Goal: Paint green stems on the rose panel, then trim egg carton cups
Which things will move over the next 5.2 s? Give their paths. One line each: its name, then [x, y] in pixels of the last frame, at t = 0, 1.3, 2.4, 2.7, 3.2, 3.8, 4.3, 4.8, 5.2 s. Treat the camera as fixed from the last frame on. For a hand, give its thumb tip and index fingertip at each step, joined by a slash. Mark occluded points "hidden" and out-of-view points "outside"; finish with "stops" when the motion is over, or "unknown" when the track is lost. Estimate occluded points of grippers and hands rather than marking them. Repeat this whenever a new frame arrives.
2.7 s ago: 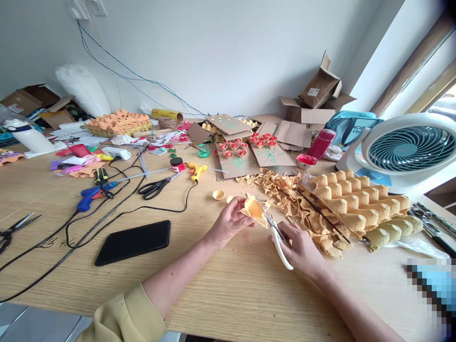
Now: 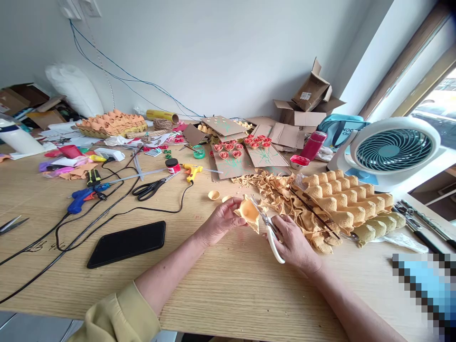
left hand: [247, 221]/[247, 206] [246, 219]/[247, 208] [244, 217]/[245, 215] [242, 212]/[247, 214] [253, 223]/[247, 207] [253, 224]/[249, 207] [243, 212]/[244, 201] [246, 216]/[249, 210] [247, 218]/[250, 218]

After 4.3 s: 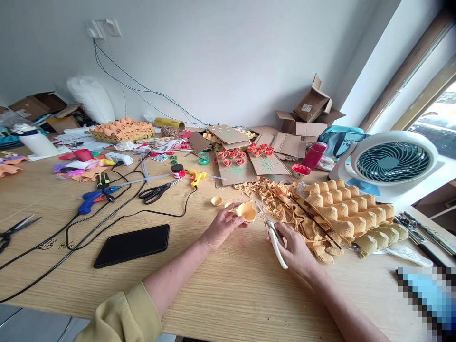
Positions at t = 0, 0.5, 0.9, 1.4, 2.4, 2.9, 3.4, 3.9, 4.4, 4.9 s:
orange egg carton cup: [247, 212] [252, 219] [253, 222] [253, 223] [253, 217] [253, 222] [252, 220] [252, 225] [251, 225] [248, 226]
left hand: [245, 217]/[247, 207] [248, 222]/[252, 216] [250, 224]/[252, 224] [249, 224]/[251, 223] [253, 229]/[246, 217] [253, 232]/[253, 219] [248, 227]/[253, 215] [251, 229]/[254, 221] [248, 226]/[254, 222] [246, 225]/[252, 226]
right hand: [269, 236]/[276, 243] [268, 240]/[275, 244] [267, 241]/[275, 243] [267, 242]/[276, 245] [270, 239]/[280, 244] [269, 241]/[279, 246] [269, 242]/[279, 248] [265, 242]/[274, 246] stops

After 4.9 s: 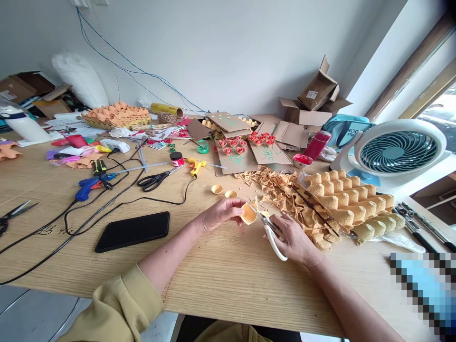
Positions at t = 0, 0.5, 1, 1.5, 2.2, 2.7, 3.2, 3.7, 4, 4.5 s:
white-handled scissors: [269, 229] [269, 231] [268, 231] [269, 229] [271, 230] [271, 228] [279, 222] [282, 221] [258, 226] [275, 219]
orange egg carton cup: [248, 214] [247, 215] [248, 219] [252, 215] [251, 215] [248, 214] [236, 194] [232, 187] [231, 189] [243, 199]
left hand: [247, 212]/[252, 213] [244, 209]/[249, 214] [248, 212]/[246, 222] [250, 227]/[252, 210] [248, 224]/[254, 212] [246, 221]/[252, 212] [237, 200]/[239, 186] [232, 192]/[233, 181] [232, 192]/[232, 182] [247, 210]/[243, 193]
right hand: [265, 232]/[275, 236] [265, 234]/[275, 239] [263, 235]/[272, 238] [264, 232]/[274, 234] [264, 234]/[274, 237] [267, 232]/[277, 238] [275, 227]/[285, 233] [279, 223]/[289, 231] [259, 226]/[269, 227] [274, 220]/[284, 228]

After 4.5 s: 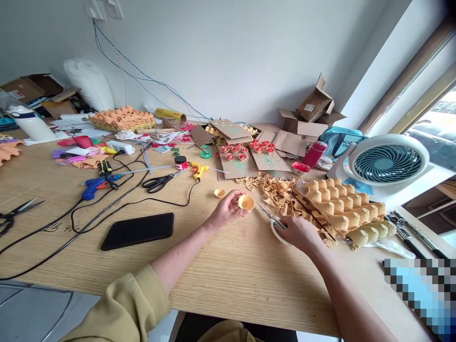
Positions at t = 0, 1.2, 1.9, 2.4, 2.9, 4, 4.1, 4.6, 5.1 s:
white-handled scissors: [276, 223] [272, 211] [272, 214] [273, 216] [269, 214] [265, 219] [266, 223] [269, 227] [268, 226]
orange egg carton cup: [247, 202] [261, 223] [260, 220] [256, 221] [255, 220] [243, 206] [245, 208] [249, 212] [249, 213]
left hand: [250, 212]/[246, 196] [267, 243]/[263, 216] [265, 236]/[262, 217] [261, 230]/[260, 215] [260, 228]/[257, 215] [249, 214]/[243, 202] [249, 215]/[244, 203] [252, 219]/[250, 207] [252, 219]/[252, 208]
right hand: [274, 224]/[283, 232] [262, 221]/[267, 219] [270, 227]/[271, 223] [269, 224]/[272, 220] [265, 221]/[268, 222] [261, 224]/[267, 227] [262, 226]/[267, 229] [266, 231]/[270, 231] [265, 233]/[269, 228]

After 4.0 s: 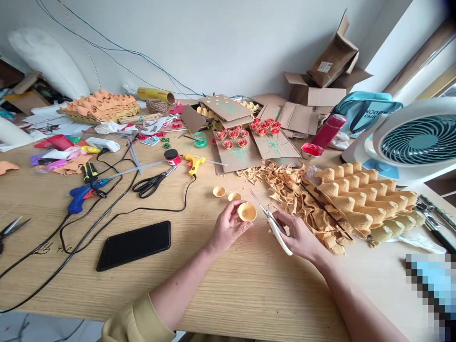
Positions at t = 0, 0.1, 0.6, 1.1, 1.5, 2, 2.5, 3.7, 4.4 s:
white-handled scissors: [273, 223] [274, 227] [278, 232] [276, 231] [275, 232] [276, 233] stops
orange egg carton cup: [247, 212] [249, 214] [253, 219] [253, 221] [253, 222] [253, 223] [252, 225] [251, 228] [249, 227]
left hand: [254, 224]/[246, 206] [254, 224]/[248, 206] [257, 230]/[255, 211] [258, 230]/[257, 213] [258, 231]/[258, 215] [256, 234]/[259, 216] [256, 236]/[258, 216] [249, 233]/[254, 216] [245, 229]/[250, 218]
right hand: [268, 229]/[274, 231] [269, 232]/[275, 233] [275, 237]/[279, 236] [273, 239]/[277, 233] [273, 240]/[282, 238] [274, 240]/[280, 237] [274, 241]/[286, 243] stops

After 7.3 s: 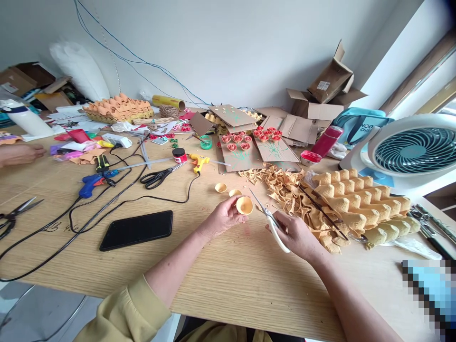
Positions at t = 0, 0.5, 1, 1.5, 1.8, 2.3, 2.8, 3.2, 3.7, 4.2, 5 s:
white-handled scissors: [271, 221] [272, 226] [271, 226] [271, 226] [272, 226] [273, 219] [276, 216] [277, 231] [280, 218] [274, 221] [270, 224]
orange egg carton cup: [244, 205] [247, 208] [249, 212] [249, 213] [249, 212] [243, 205] [240, 203] [236, 200] [241, 204] [243, 206] [248, 212]
left hand: [250, 217]/[248, 201] [250, 218]/[249, 204] [254, 223]/[255, 207] [254, 224]/[255, 207] [252, 224]/[255, 207] [244, 214]/[248, 201] [250, 217]/[247, 200] [247, 210]/[241, 194] [251, 215]/[246, 198] [252, 216]/[252, 201] [255, 223]/[253, 209]
right hand: [267, 226]/[279, 232] [268, 229]/[273, 232] [267, 231]/[272, 228] [269, 231]/[275, 231] [269, 232]/[280, 235] [269, 225]/[281, 231] [274, 222]/[285, 228] [278, 230]/[291, 238] [275, 222]/[290, 230] [268, 224]/[275, 232] [269, 229]/[271, 225]

